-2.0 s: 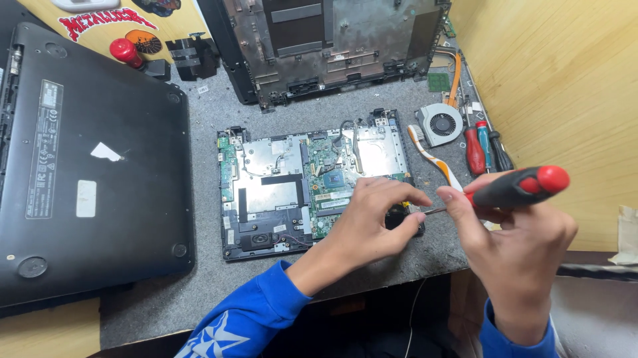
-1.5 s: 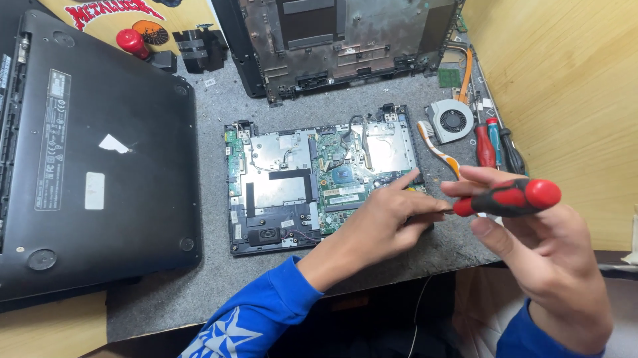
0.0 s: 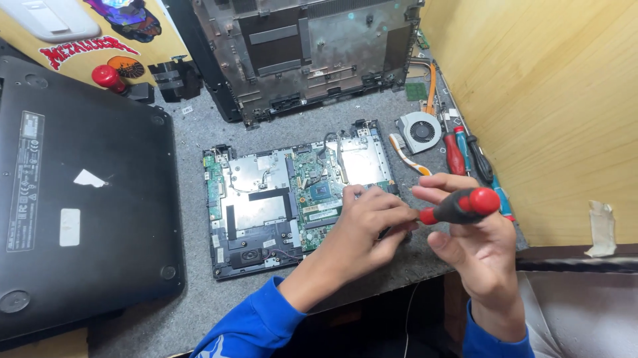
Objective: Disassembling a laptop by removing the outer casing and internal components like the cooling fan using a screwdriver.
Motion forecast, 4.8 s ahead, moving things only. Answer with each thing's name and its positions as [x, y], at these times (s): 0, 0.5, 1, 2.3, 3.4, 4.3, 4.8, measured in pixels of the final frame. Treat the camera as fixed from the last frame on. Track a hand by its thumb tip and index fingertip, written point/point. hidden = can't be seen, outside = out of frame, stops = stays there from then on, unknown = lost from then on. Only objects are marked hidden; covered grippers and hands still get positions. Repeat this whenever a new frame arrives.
red and black screwdriver: [447, 210] [445, 206] [448, 208] [442, 185] [377, 97] [375, 111] [377, 110]
left hand: [406, 230]/[419, 225] [412, 227]/[421, 218] [413, 229]/[416, 221] [400, 222]/[421, 211] [244, 146]/[243, 150] [200, 151]/[205, 152] [184, 128]/[189, 142]
right hand: [437, 236]/[425, 195] [438, 220]/[434, 200] [416, 224]/[419, 213] [427, 216]/[424, 182] [378, 86]/[367, 82] [372, 102]/[366, 102] [374, 99]/[368, 99]

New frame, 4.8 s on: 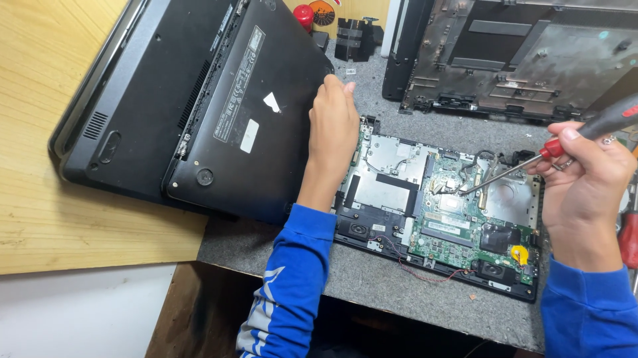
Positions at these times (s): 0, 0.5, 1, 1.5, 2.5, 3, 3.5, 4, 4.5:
red and black screwdriver: [560, 144] [575, 133] [565, 134] [611, 131] [628, 190] [623, 192] stops
left hand: [350, 85]/[345, 99] [377, 94]/[381, 110] [433, 126]/[417, 142] [463, 155]/[443, 167] [495, 224]/[481, 220] [483, 218]/[479, 221] [492, 209]/[486, 213] [479, 209]/[487, 215] [477, 209]/[479, 215]
right hand: [565, 132]/[554, 129] [582, 121]/[574, 121] [569, 120]/[565, 126] [626, 114]/[608, 120] [633, 177]/[624, 181] [632, 178]/[622, 182] [636, 179]/[625, 185] [637, 180]/[628, 186] [632, 181]/[623, 186]

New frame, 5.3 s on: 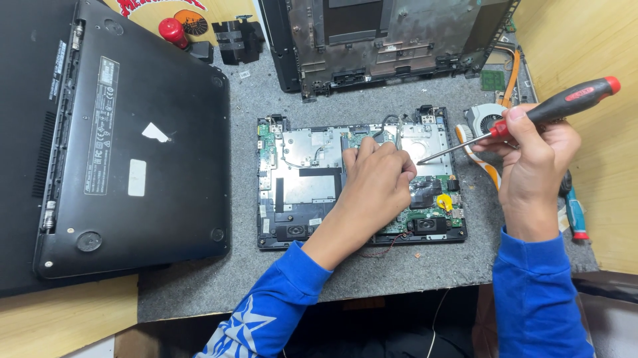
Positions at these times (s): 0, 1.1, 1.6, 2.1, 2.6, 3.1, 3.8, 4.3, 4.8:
red and black screwdriver: [509, 124] [518, 138] [502, 145] [504, 149] [504, 149] [502, 150] [500, 152] [507, 146] [515, 144]
left hand: [401, 176]/[409, 184] [400, 170]/[402, 182] [393, 170]/[404, 181] [399, 173]/[405, 182] [398, 174]/[403, 182] [393, 172]/[404, 183] [395, 172]/[401, 183] [405, 173]/[411, 175] [406, 166]/[400, 173]
right hand: [512, 112]/[509, 117] [519, 126]/[513, 132] [486, 140]/[489, 137] [487, 144]/[489, 145] [487, 144]/[491, 143] [485, 144]/[489, 146] [476, 145]/[485, 146] [494, 136]/[494, 136] [507, 132]/[503, 134]

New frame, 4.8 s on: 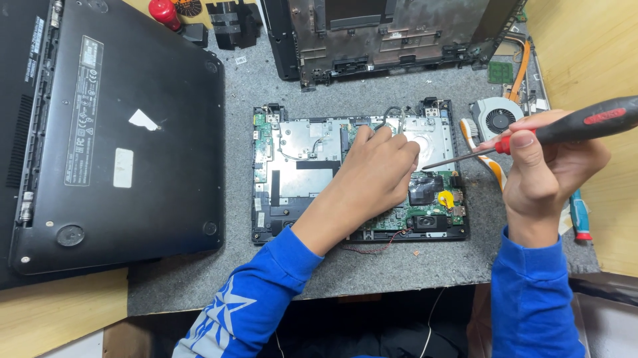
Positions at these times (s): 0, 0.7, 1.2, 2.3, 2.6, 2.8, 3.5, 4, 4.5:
left hand: [408, 162]/[402, 168] [408, 169]/[403, 168] [383, 168]/[399, 169] [405, 174]/[405, 176] [406, 173]/[407, 176] [406, 175]/[406, 176] [402, 174]/[397, 183] [404, 178]/[400, 185] [390, 169]/[419, 160]

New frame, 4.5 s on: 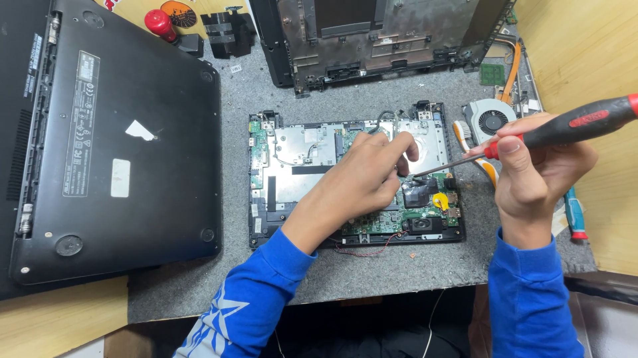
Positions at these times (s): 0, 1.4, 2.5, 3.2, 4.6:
red and black screwdriver: [511, 144] [471, 154] [467, 134] [484, 150] [454, 136]
left hand: [383, 174]/[411, 164] [391, 177]/[403, 174] [431, 172]/[428, 172] [432, 169]/[434, 171] [420, 167]/[435, 169]
right hand: [503, 134]/[500, 135] [430, 156]/[499, 158] [421, 155]/[448, 145] [452, 169]/[453, 139] [434, 155]/[452, 130]

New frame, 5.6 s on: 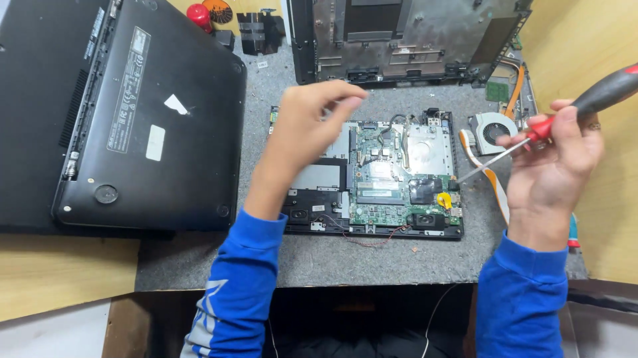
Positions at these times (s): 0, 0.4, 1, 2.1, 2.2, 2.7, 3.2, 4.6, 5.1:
red and black screwdriver: [549, 125] [535, 133] [528, 139] [485, 128] [485, 128] [485, 128] [518, 128] [513, 128] hidden
laptop cooling fan: [493, 132] [493, 132] [493, 132] [493, 132] [496, 117] [539, 127] [538, 117] [538, 117] hidden
orange and white toothbrush: [485, 171] [485, 171] [485, 171] [485, 171] [485, 171] [485, 171] [496, 157] [479, 152] [479, 152]
laptop bottom cover with metallic lining: [411, 36] [411, 36] [411, 36] [411, 36] [411, 36] [411, 36] [411, 36] outside outside
left hand: [359, 99]/[369, 97] [268, 82]/[274, 83] [276, 86]/[276, 87] [286, 95]/[283, 92] [286, 95]/[284, 92] [289, 95]/[285, 98] [282, 98]/[283, 97] outside outside
right hand: [565, 106]/[557, 105] [516, 132]/[551, 110] [519, 153]/[534, 134] [485, 143]/[503, 114] [483, 146]/[498, 119] [536, 140]/[557, 122] [517, 144]/[526, 130] [498, 132]/[507, 133] [486, 81]/[508, 95]

